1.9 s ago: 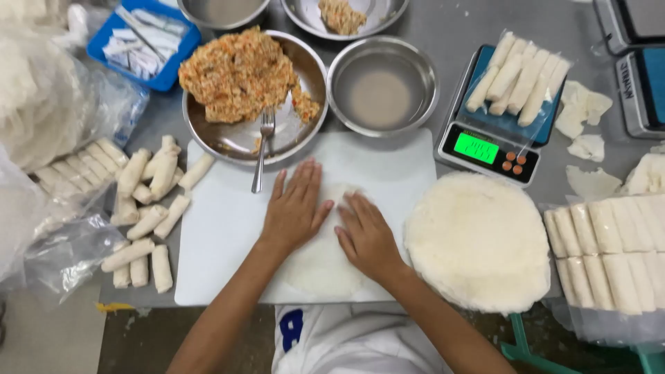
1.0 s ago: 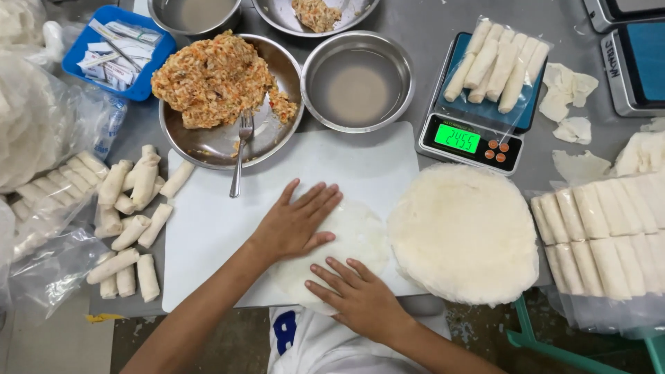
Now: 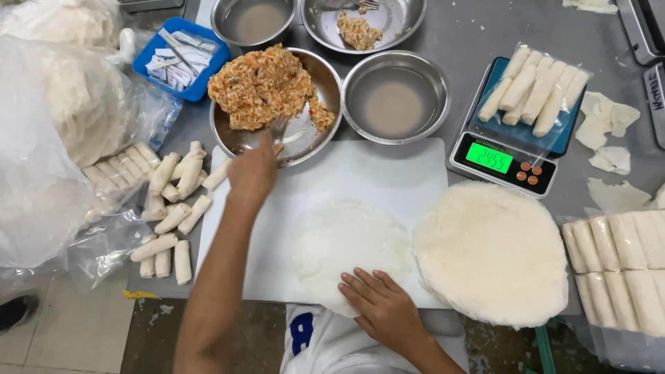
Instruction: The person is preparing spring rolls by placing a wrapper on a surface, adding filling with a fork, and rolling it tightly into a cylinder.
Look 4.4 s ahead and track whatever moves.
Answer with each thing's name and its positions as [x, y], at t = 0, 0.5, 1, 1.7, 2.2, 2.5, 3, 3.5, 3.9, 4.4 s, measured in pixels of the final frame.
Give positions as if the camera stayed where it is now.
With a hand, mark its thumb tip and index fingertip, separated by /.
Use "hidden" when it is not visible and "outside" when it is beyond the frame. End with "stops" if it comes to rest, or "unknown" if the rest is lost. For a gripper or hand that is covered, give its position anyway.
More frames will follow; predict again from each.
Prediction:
thin spring roll wrapper: [350, 255] [350, 255] [350, 255] [350, 255] [350, 255] [350, 255] [354, 239] [353, 238] [351, 237] [370, 240]
metal fork: [274, 137] [265, 90] [270, 130] [325, 276] [334, 245] [285, 141] [287, 149] stops
left hand: [259, 160]/[266, 137] [252, 108]/[254, 97] [241, 138]/[263, 133] [292, 278]/[314, 267] [291, 239]/[321, 242] [265, 159]/[272, 150] [347, 273]/[352, 265] [320, 265]/[335, 247] [316, 255]/[327, 245] [354, 274]/[368, 261]
right hand: [354, 309]/[340, 285] [357, 308]/[342, 285] [356, 306]/[352, 291] [365, 292]/[363, 298] [365, 294]/[360, 297] [364, 282]/[364, 278] [357, 280]/[358, 265] [364, 289]/[353, 260] [373, 281]/[353, 256] [394, 273]/[387, 257]

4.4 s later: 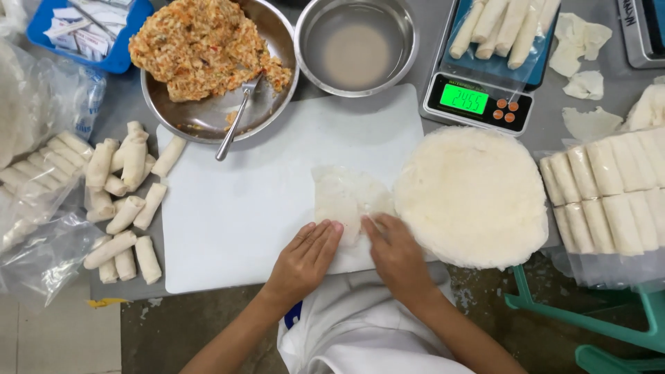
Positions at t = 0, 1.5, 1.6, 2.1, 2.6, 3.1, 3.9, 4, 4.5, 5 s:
thin spring roll wrapper: [345, 205] [335, 203] [337, 201] [334, 222] [332, 223] [331, 227] [330, 218] stops
left hand: [333, 243]/[345, 228] [320, 201]/[329, 167] [320, 183]/[325, 147] [310, 216]/[327, 186] [324, 223]/[340, 188] [306, 240]/[309, 200] [333, 248]/[333, 225] [331, 244]/[333, 225] [334, 234]/[336, 222] [329, 236]/[329, 224]
right hand: [374, 235]/[365, 219] [340, 235]/[323, 221] [340, 231]/[324, 218] [351, 250]/[323, 242] [347, 253]/[320, 245] [351, 253]/[331, 237] [339, 247]/[337, 228] [342, 244]/[338, 227] [343, 224]/[341, 222] [343, 228]/[341, 218]

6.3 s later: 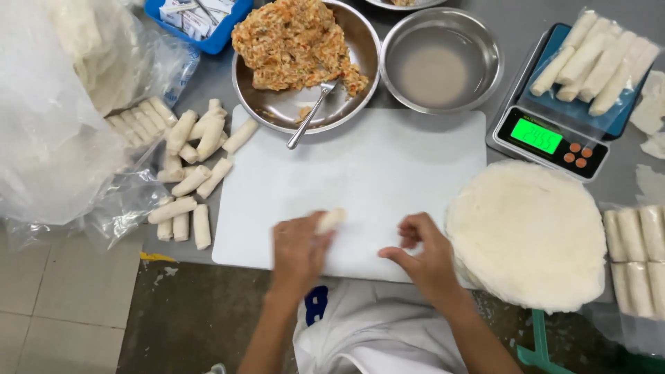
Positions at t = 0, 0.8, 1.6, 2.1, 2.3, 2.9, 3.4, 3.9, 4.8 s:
thin spring roll wrapper: [329, 220] [379, 196] [356, 177] [275, 194] stops
stack of round wrappers: [525, 236] [525, 236] [525, 236] [525, 236] [527, 230] [558, 233] [546, 246] [532, 247] [514, 243]
left hand: [334, 234]/[326, 214] [372, 155]/[384, 192] [346, 157]/[370, 163] [415, 237]/[426, 225] [450, 243]/[454, 237] [555, 318]/[543, 245] [543, 318]/[550, 295] [543, 291]/[546, 299] [545, 293]/[534, 297]
right hand: [375, 252]/[402, 229] [461, 245]/[469, 237] [469, 276]/[486, 236] [501, 265]/[497, 257] [489, 271]/[492, 250] [609, 287]/[575, 254] [577, 323]/[551, 280] [540, 309]/[548, 286] [527, 303]/[550, 280]

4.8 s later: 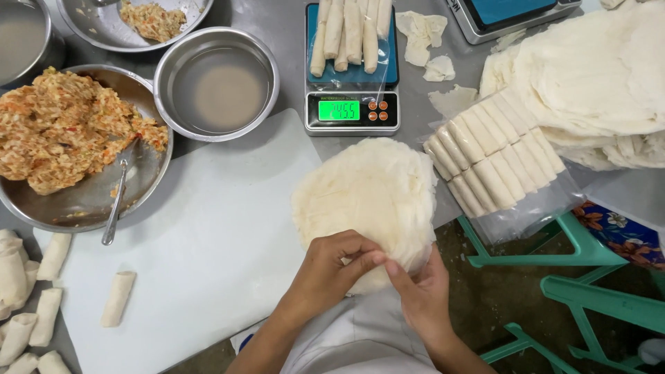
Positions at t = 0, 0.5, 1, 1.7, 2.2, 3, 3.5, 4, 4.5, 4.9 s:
thin spring roll wrapper: [364, 213] [345, 216] [334, 232] [236, 257] [246, 240] [253, 252] stops
metal fork: [120, 195] [120, 195] [120, 195] [120, 195] [120, 195] [120, 195] [120, 195] [101, 159] [107, 139] [90, 191]
stack of round wrappers: [365, 213] [347, 218] [390, 233] [389, 205] stops
left hand: [384, 256]/[383, 262] [361, 235]/[358, 248] [311, 224]/[298, 216] [192, 248]/[197, 286] [167, 296]/[169, 295] [254, 170]/[230, 120] [250, 252]/[234, 208] [87, 183]/[84, 173] [71, 180]/[101, 149] [64, 215]/[87, 197]
right hand: [392, 263]/[406, 228] [378, 244]/[397, 213] [422, 268]/[408, 211] [315, 270]/[316, 209] [258, 305]/[247, 307] [250, 306]/[231, 291] [251, 310]/[247, 308] stops

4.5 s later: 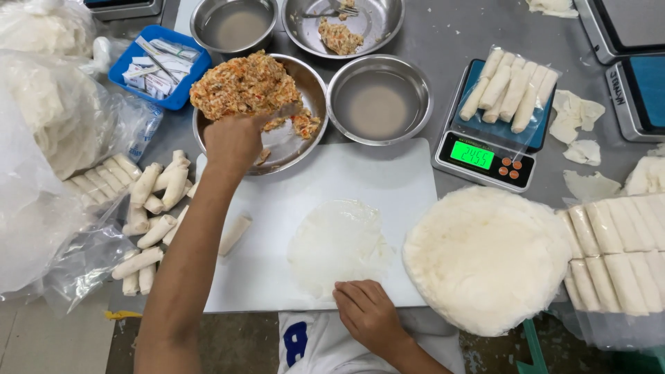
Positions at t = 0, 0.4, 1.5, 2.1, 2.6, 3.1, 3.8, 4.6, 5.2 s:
thin spring roll wrapper: [339, 248] [339, 248] [339, 248] [339, 248] [339, 248] [339, 248] [339, 235] [342, 234] [352, 233]
metal fork: [283, 112] [252, 145] [269, 162] [308, 277] [255, 146] [241, 165] stops
left hand: [245, 132]/[272, 118] [230, 156]/[245, 149] [249, 174]/[263, 163] [271, 280]/[293, 273] [253, 160]/[257, 150] [304, 179]/[311, 177] [306, 248]/[312, 238] [315, 250]/[318, 249] [334, 258]/[350, 245]
right hand: [337, 299]/[333, 293] [336, 297]/[332, 292] [351, 297]/[350, 292] [353, 289]/[353, 299] [351, 295]/[354, 299] [354, 294]/[355, 297] [351, 248]/[351, 242] [364, 263]/[354, 253] [362, 267]/[349, 251]

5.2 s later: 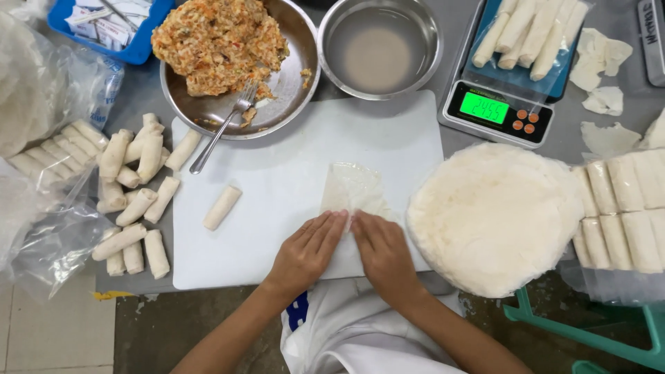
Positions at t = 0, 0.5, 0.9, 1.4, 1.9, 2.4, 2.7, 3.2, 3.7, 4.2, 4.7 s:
thin spring roll wrapper: [351, 199] [343, 197] [342, 199] [343, 198] [343, 196] [346, 194] [344, 203] [344, 221] [342, 202] [340, 222] [185, 211]
left hand: [334, 229]/[351, 214] [344, 230]/[337, 212] [321, 194]/[334, 165] [336, 188]/[353, 162] [332, 214]/[334, 208] [336, 217]/[342, 204] [339, 226]/[338, 211] [328, 223]/[329, 196] [328, 228]/[337, 189] [349, 241]/[344, 214] [298, 206]/[288, 184]
right hand: [363, 235]/[349, 220] [351, 240]/[336, 216] [350, 227]/[340, 215] [349, 225]/[342, 215] [357, 220]/[353, 215] [352, 216]/[346, 196] [350, 228]/[353, 214] [360, 219]/[354, 197] [356, 211]/[343, 191] [340, 238]/[343, 208] [435, 265]/[444, 240]

